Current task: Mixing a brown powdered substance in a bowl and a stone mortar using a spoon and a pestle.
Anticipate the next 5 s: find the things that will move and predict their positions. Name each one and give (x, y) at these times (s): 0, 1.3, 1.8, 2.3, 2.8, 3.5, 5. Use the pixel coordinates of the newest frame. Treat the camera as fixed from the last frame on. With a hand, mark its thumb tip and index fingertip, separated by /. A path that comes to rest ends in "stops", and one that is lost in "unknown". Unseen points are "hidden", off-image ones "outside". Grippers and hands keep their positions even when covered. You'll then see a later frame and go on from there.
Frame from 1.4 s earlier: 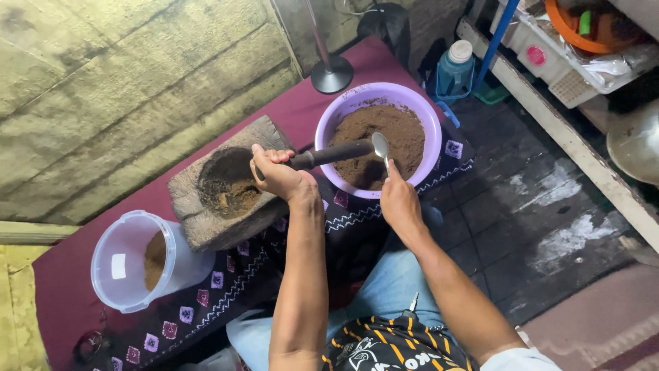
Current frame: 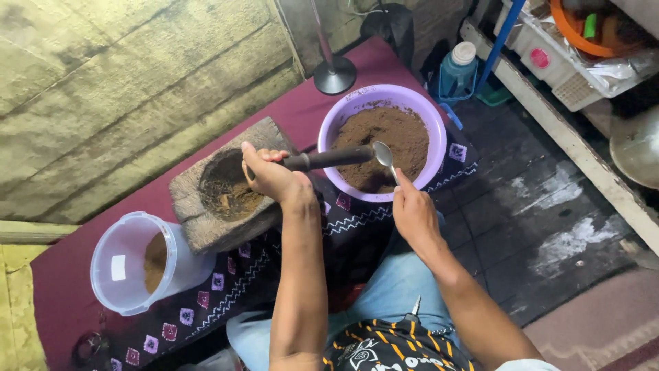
dark pestle: (313, 161) (318, 168) (323, 167) (321, 165) (316, 165) (255, 242) (263, 251)
metal spoon: (390, 166) (379, 164) (385, 165) (386, 163) (380, 168) (385, 170) (385, 181)
left hand: (245, 144)/(260, 161) (248, 166)/(266, 184) (272, 155)/(280, 175) (271, 152)/(277, 172) (266, 152)/(273, 173) (184, 264)/(197, 280) (249, 271)/(243, 261)
right hand: (401, 191)/(397, 172) (385, 186)/(382, 167) (392, 187)/(387, 169) (394, 187)/(389, 168) (389, 188)/(384, 172) (398, 181)/(394, 174) (286, 247)/(276, 232)

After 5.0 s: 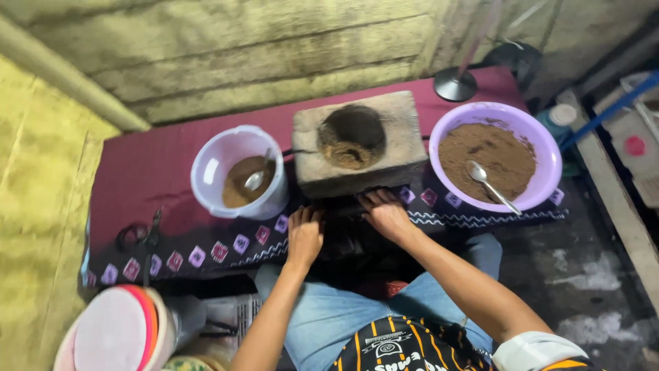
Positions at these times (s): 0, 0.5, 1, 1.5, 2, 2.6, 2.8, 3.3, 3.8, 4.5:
metal spoon: (493, 189) (490, 186) (492, 163) (412, 137) (359, 141) (366, 155) (367, 131) (365, 147) (361, 137) (358, 148)
left hand: (325, 223)/(322, 212) (408, 214)/(410, 198) (435, 160)/(442, 149) (386, 129)/(389, 109) (314, 120)/(312, 101) (318, 125)/(322, 111) stops
right hand: (363, 216)/(360, 198) (492, 193)/(501, 187) (499, 175)/(501, 173) (432, 151)/(418, 140) (372, 143)/(369, 145) (381, 153)/(380, 152) (385, 137)/(383, 136) (380, 144)/(378, 148) (372, 135)/(370, 136) (375, 143)/(370, 142)

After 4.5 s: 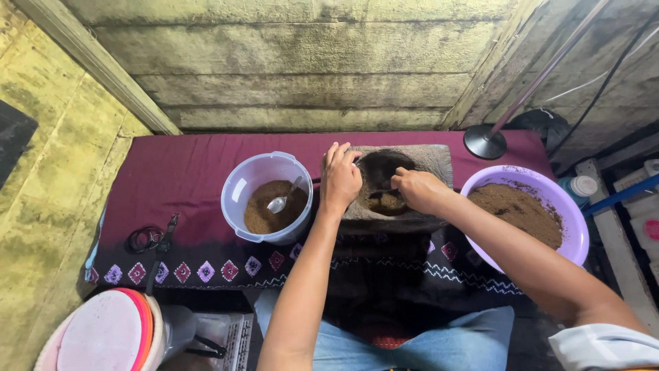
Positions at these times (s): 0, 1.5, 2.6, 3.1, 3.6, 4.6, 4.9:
metal spoon: (388, 192) (393, 201) (396, 195) (392, 176) (382, 193) (384, 197) (393, 195)
right hand: (406, 190)/(401, 188) (407, 200)/(406, 199) (413, 191)/(411, 191) (402, 176)/(403, 173) (392, 193)/(390, 192) (390, 196)/(387, 197) (405, 195)/(398, 194)

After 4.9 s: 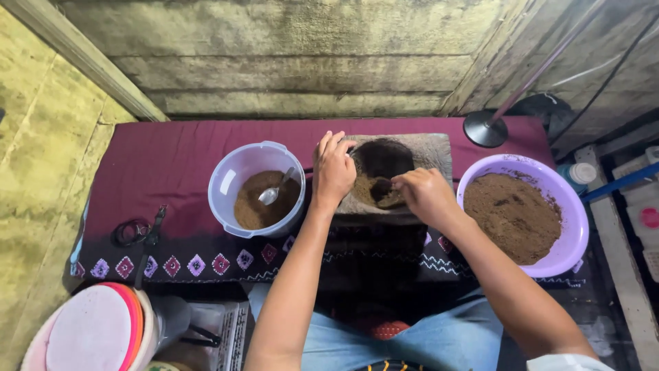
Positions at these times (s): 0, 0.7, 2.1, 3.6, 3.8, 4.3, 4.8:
metal spoon: (390, 188) (391, 184) (386, 171) (385, 174) (393, 188) (388, 198) (386, 184)
right hand: (403, 187)/(396, 186) (401, 186)/(396, 183) (396, 176)/(393, 176) (394, 174)/(389, 175) (403, 188)/(400, 189) (398, 197)/(393, 196) (400, 187)/(395, 190)

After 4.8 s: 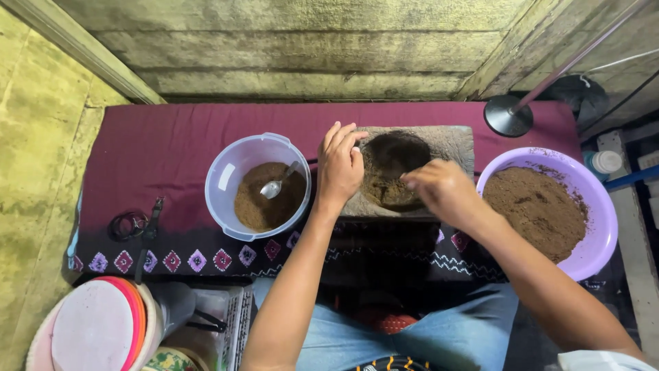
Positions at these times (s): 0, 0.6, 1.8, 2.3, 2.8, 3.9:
metal spoon: (402, 182) (407, 176) (397, 176) (401, 193) (402, 183) (483, 171)
left hand: (353, 152)/(365, 136) (354, 152)/(367, 136) (352, 152)/(365, 137) (352, 152)/(365, 137) (356, 153)/(368, 137) (422, 139)/(437, 145)
right hand: (417, 186)/(411, 189) (421, 183)/(415, 185) (408, 179)/(404, 178) (416, 197)/(412, 197) (410, 185)/(404, 179) (516, 172)/(509, 164)

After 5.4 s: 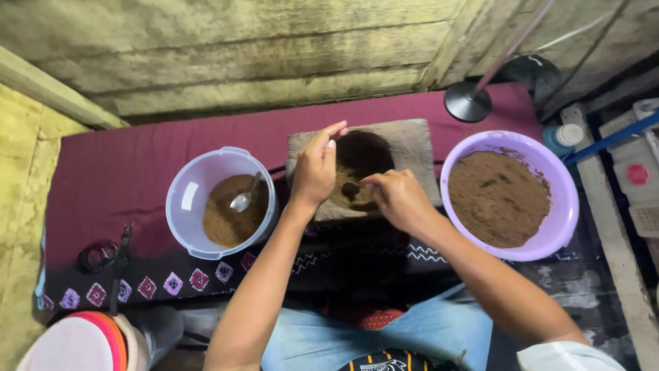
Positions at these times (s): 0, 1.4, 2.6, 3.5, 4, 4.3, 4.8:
metal spoon: (361, 187) (369, 173) (543, 212) (354, 181) (362, 180) (371, 184) (363, 189)
left hand: (329, 142)/(346, 123) (305, 162)/(312, 142) (509, 164)/(508, 153) (312, 140)/(318, 120) (312, 143)/(318, 121) (312, 145)/(319, 124) (300, 156)/(307, 134)
right hand: (370, 188)/(362, 183) (392, 165)/(381, 162) (555, 226)/(549, 213) (363, 184)/(359, 179) (374, 183)/(372, 184) (378, 183)/(375, 183) (373, 183)/(363, 181)

